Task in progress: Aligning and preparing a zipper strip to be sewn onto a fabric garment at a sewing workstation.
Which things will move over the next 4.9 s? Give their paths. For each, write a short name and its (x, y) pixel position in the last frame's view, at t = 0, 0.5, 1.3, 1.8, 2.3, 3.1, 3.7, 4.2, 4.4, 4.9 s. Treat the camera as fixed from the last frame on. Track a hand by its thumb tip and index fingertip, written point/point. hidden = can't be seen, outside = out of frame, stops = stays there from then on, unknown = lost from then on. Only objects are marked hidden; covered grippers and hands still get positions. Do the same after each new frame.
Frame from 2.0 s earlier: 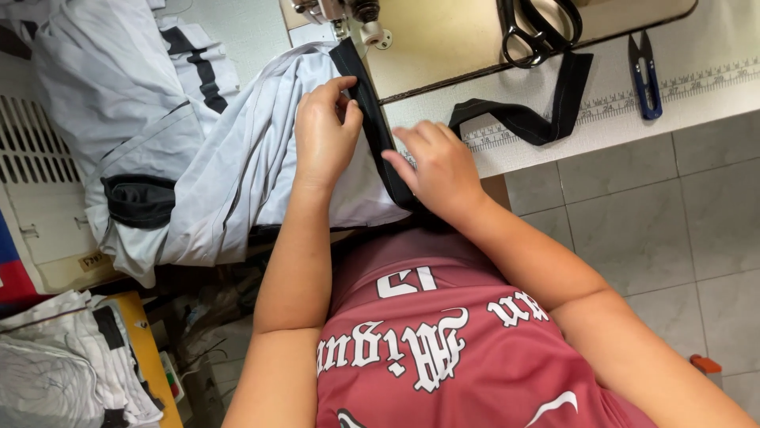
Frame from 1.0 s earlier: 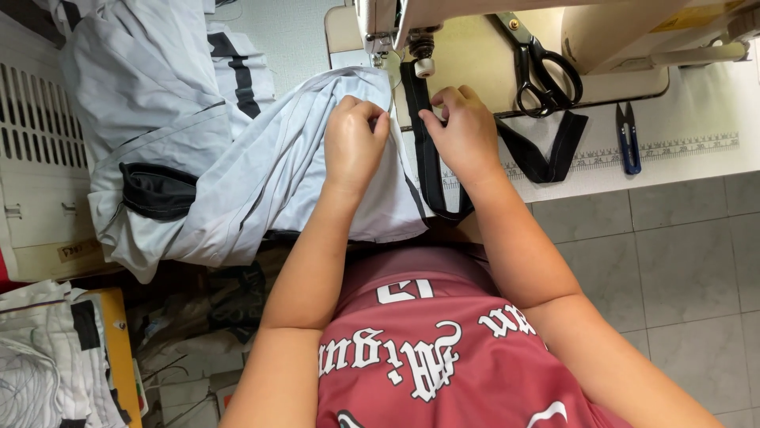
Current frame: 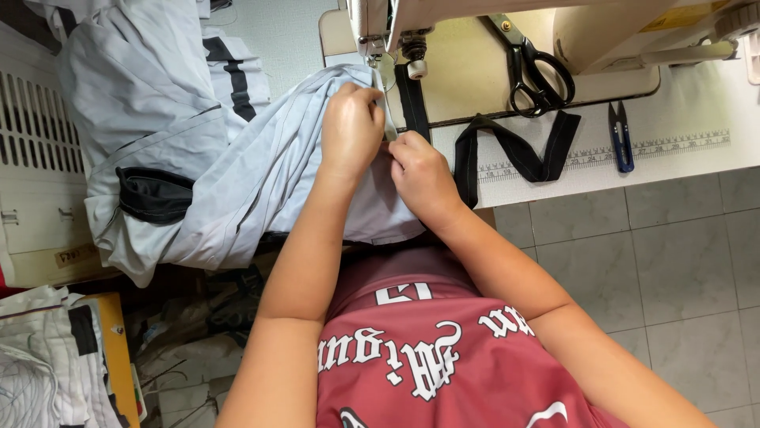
light grey garment with black trim: (249, 160) (248, 161) (248, 161) (246, 162) (242, 160) (240, 162) (237, 164) (237, 163) (234, 163) (216, 165)
black zipper strip: (465, 160) (465, 160) (465, 160) (465, 160) (465, 160) (440, 208) (426, 211) (444, 153) stops
left hand: (371, 104)/(379, 97) (369, 82)/(375, 77) (372, 89)/(373, 69) (376, 111)/(368, 76) (377, 129)/(371, 92) (377, 132)/(368, 86) (374, 133)/(364, 87) (358, 97)/(364, 90) (354, 103)/(372, 98) (339, 131)/(350, 127)
right hand: (396, 155)/(388, 151) (393, 156)/(385, 145) (393, 162)/(380, 149) (379, 170)/(373, 160) (386, 108)/(380, 97) (421, 83)/(436, 73) (405, 96)/(412, 93) (375, 146)/(386, 149) (376, 145)/(384, 149) (379, 163)/(383, 161)

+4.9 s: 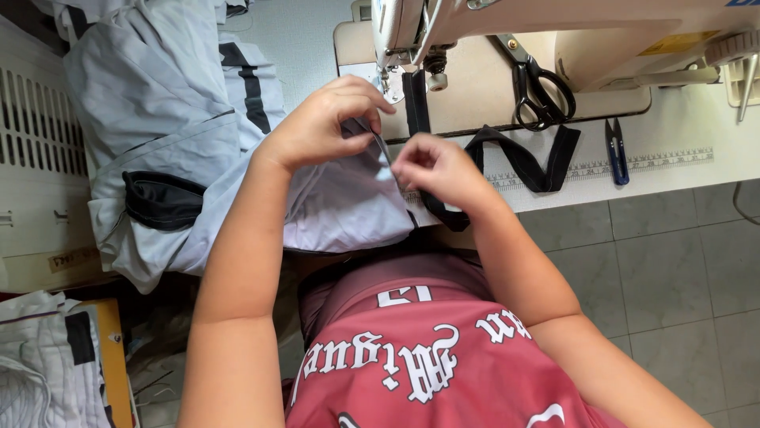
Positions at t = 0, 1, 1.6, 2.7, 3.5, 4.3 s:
light grey garment with black trim: (237, 169) (253, 170) (260, 168) stops
black zipper strip: (474, 152) (457, 223) (477, 156) (477, 153) (468, 218) (478, 152)
left hand: (362, 137)/(374, 134) (373, 111)/(385, 110) (378, 125)/(372, 104) (363, 153)/(367, 134) (368, 105)/(369, 106) (370, 106)/(375, 108)
right hand: (395, 170)/(400, 168) (416, 121)/(412, 114) (402, 125)/(402, 119) (418, 116)/(416, 113) (424, 130)/(416, 119) (409, 106)/(405, 87)

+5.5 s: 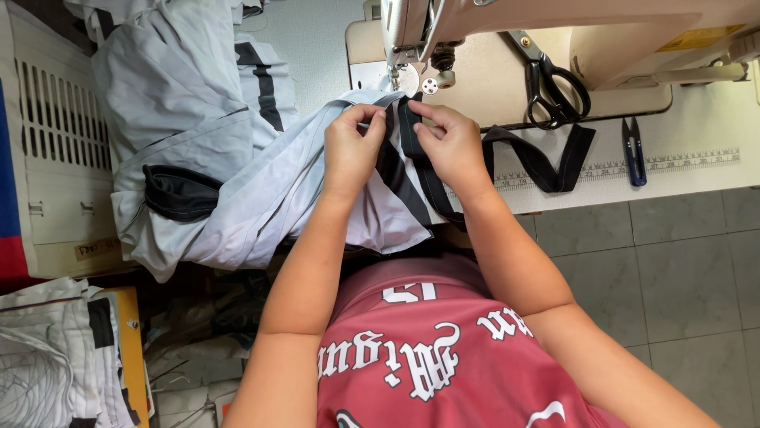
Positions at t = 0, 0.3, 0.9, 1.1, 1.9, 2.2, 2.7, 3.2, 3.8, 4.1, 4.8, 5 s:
light grey garment with black trim: (271, 164) (273, 164) (273, 162) (272, 164) (272, 162) (274, 169) (261, 184) (264, 188) (258, 178) (270, 159) (267, 158) (261, 164)
black zipper strip: (487, 155) (463, 221) (463, 220) (467, 222) (487, 170) stops
left hand: (380, 114)/(385, 113) (399, 132)/(398, 120) (388, 131)/(398, 111) (391, 132)/(396, 109) (396, 112)/(395, 113) (401, 119)/(399, 114) (112, 219)/(117, 197) (179, 228)/(149, 210) (110, 95)/(114, 71) (152, 69)/(144, 39) (201, 126)/(214, 107) (367, 165)/(368, 157)
right hand: (421, 127)/(413, 103) (440, 121)/(434, 96) (428, 130)/(423, 109) (443, 123)/(437, 104) (407, 137)/(415, 140) (408, 150)/(416, 145) (401, 152)/(412, 150) (404, 151)/(413, 151) (406, 147)/(416, 151) (409, 147)/(418, 153) (408, 146)/(417, 151) (401, 147)/(415, 143)

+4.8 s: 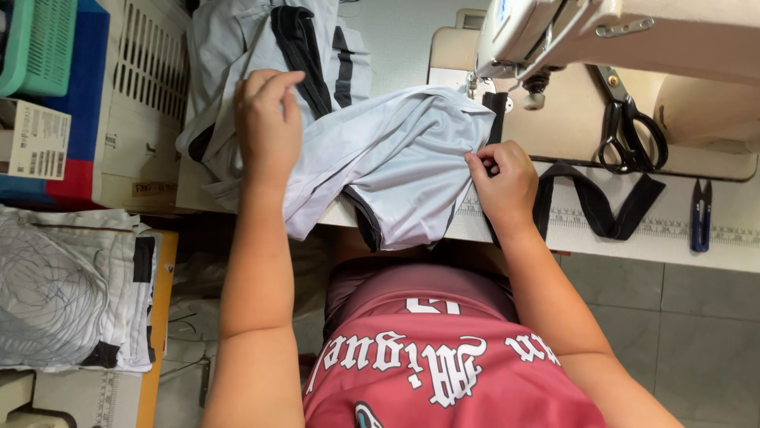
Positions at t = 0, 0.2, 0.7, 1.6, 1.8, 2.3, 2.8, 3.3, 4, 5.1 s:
black zipper strip: (543, 200) (543, 200) (507, 243) (531, 245) (537, 241) (543, 232) (547, 232) (543, 230) (544, 240) (551, 201)
left hand: (284, 92)/(300, 76) (432, 164)/(436, 156) (455, 204)/(442, 197) (437, 193)/(447, 193) (445, 193)/(443, 186) (434, 201)/(448, 180) (448, 215)/(463, 186) (452, 213)/(462, 197) (471, 144)/(463, 149) (444, 159)/(462, 154)
right hand: (471, 155)/(479, 162) (463, 155)/(479, 154) (489, 176)/(501, 167) (487, 135)/(479, 134) (489, 130)/(475, 127) (497, 110)/(490, 113) (494, 105)/(497, 102) (488, 112)/(485, 113) (508, 133)/(502, 129) (453, 144)/(446, 131)

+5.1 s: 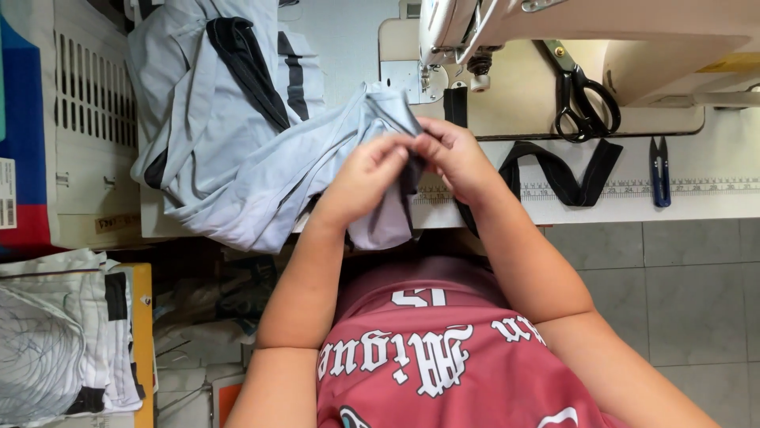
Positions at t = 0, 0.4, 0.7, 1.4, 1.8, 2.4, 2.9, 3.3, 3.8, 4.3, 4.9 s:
light grey garment with black trim: (279, 155) (248, 140) (295, 163) (280, 142) (291, 143) (292, 142) (292, 144) stops
black zipper strip: (509, 176) (509, 176) (509, 176) (509, 176) (509, 176) (509, 176) (509, 176) (488, 229) (486, 231) (503, 206) (506, 168)
left hand: (403, 150)/(419, 143) (389, 138)/(422, 91) (371, 133)/(374, 121) (396, 91)/(392, 57) (410, 98)/(417, 92) (408, 109)/(411, 90) (423, 110)/(408, 91) (423, 124)/(418, 100) (418, 126)/(411, 101) (424, 132)/(417, 102) (403, 107)/(407, 90)
right hand: (411, 133)/(404, 121) (412, 167)/(400, 148) (418, 164)/(407, 137) (439, 159)/(436, 132) (438, 157)/(437, 134) (438, 158)/(433, 136) (435, 164)/(428, 144) (464, 114)/(476, 109) (441, 117)/(439, 117) (474, 125)/(461, 110) (432, 126)/(421, 106)

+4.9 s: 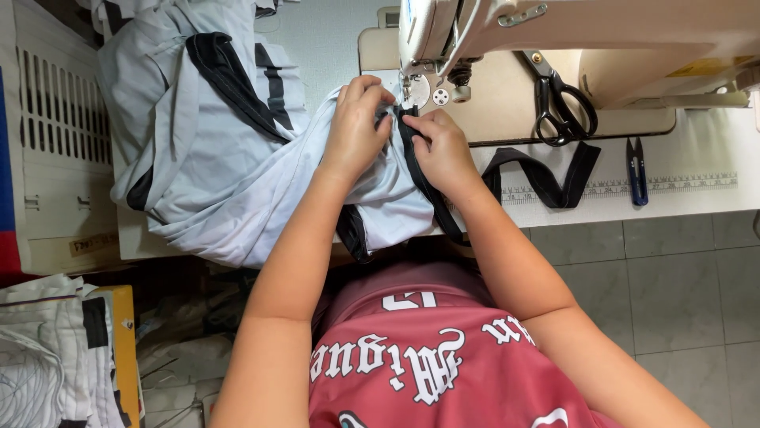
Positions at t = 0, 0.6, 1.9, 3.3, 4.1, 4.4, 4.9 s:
left hand: (387, 119)/(390, 102) (386, 119)/(389, 104) (387, 118)/(392, 104) (401, 132)/(394, 103) (398, 134)/(394, 102) (401, 141)/(394, 99) (392, 138)/(391, 95)
right hand: (417, 137)/(405, 118) (414, 125)/(397, 109) (414, 121)/(401, 105) (421, 174)/(422, 159) (441, 167)/(429, 152) (432, 171)/(434, 140) (433, 178)/(430, 156)

